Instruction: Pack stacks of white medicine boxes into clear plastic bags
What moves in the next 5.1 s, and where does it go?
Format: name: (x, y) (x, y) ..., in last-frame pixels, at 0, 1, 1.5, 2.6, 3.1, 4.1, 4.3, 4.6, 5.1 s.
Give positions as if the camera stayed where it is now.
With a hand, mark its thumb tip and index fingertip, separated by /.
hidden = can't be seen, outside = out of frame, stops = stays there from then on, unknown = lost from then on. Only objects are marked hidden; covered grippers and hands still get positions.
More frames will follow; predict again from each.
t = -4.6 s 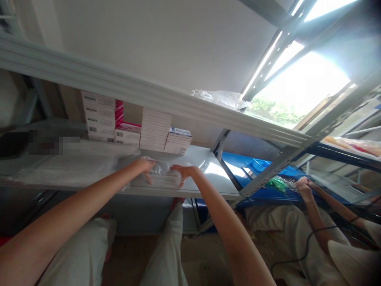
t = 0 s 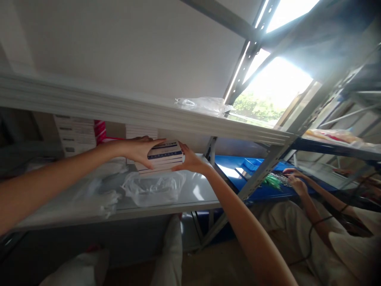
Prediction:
stack of white and blue medicine boxes: (161, 156) (156, 187) (151, 192) (141, 196) stops
left hand: (151, 167)/(164, 140) (149, 191)/(163, 168) (132, 192)/(145, 170) (137, 180)/(137, 179) (133, 175)/(135, 176) (127, 169)/(127, 171) (128, 163)/(128, 164) (129, 164)/(131, 161) (134, 165)/(136, 163)
right hand: (172, 172)/(172, 141) (167, 192)/(168, 169) (174, 190)/(171, 181) (173, 173)/(170, 171) (172, 169)/(170, 170) (180, 168)/(176, 170) (182, 165)/(178, 165) (176, 168)/(173, 162) (178, 168)/(176, 162)

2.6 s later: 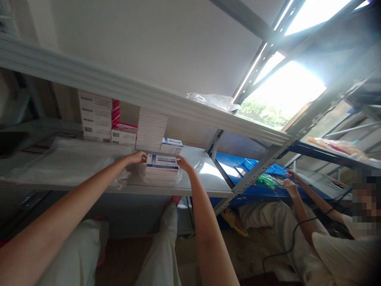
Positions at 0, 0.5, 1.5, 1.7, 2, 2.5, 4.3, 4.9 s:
clear plastic bag: (160, 174) (160, 172) (160, 170) (161, 168) (160, 168) (160, 167) (156, 165) (156, 165)
left hand: (145, 162)/(146, 162) (142, 158)/(144, 159) (139, 151)/(138, 153) (141, 146)/(140, 147) (143, 145)/(144, 144) (149, 145)/(150, 145) (156, 145)/(157, 145) (154, 144)/(160, 146)
right hand: (177, 161)/(174, 159) (177, 157)/(175, 158) (185, 156)/(181, 158) (187, 154)/(183, 154) (182, 155)/(180, 149) (184, 156)/(182, 151) unknown

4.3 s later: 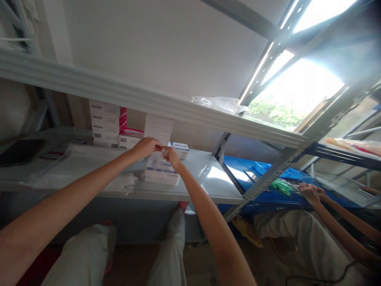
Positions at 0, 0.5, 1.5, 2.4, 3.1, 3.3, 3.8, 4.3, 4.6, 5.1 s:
clear plastic bag: (162, 169) (162, 170) (163, 171) (161, 170) (163, 170) (163, 170) (163, 170) (163, 172) (166, 169) (204, 161)
stack of white and blue medicine boxes: (162, 171) (162, 171) (162, 171) (162, 171) (162, 171) (162, 171) (162, 171) (161, 173) (167, 171) (208, 161)
left hand: (161, 149)/(162, 149) (160, 149)/(166, 150) (165, 157)/(164, 159) (165, 154)/(164, 155) (150, 159)/(150, 160) (151, 158)/(150, 160) (160, 160)/(160, 154) (166, 161)/(163, 165) (167, 157)/(166, 161) (205, 147)/(204, 151)

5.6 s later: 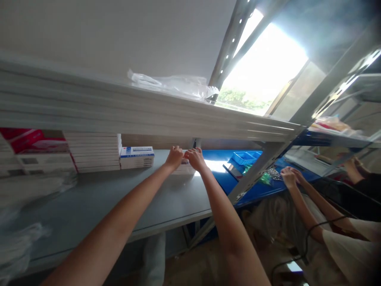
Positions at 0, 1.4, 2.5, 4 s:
clear plastic bag: (184, 166) (176, 169) stops
stack of white and blue medicine boxes: (184, 168) (175, 172) stops
clear plastic bag: hidden hidden outside (73, 231)
left hand: (184, 155)/(183, 158) (108, 200)/(114, 192) outside (3, 244)/outside
right hand: (188, 155)/(185, 158) (113, 204)/(107, 191) (109, 204)/(107, 195) (103, 180)/(106, 181)

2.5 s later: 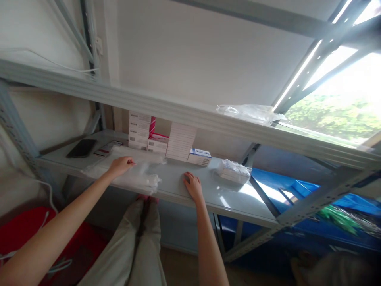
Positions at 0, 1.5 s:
clear plastic bag: (124, 168) (190, 178)
left hand: (136, 163)/(133, 166) (175, 170)/(171, 153)
right hand: (186, 179)/(184, 174) (199, 160)/(200, 161)

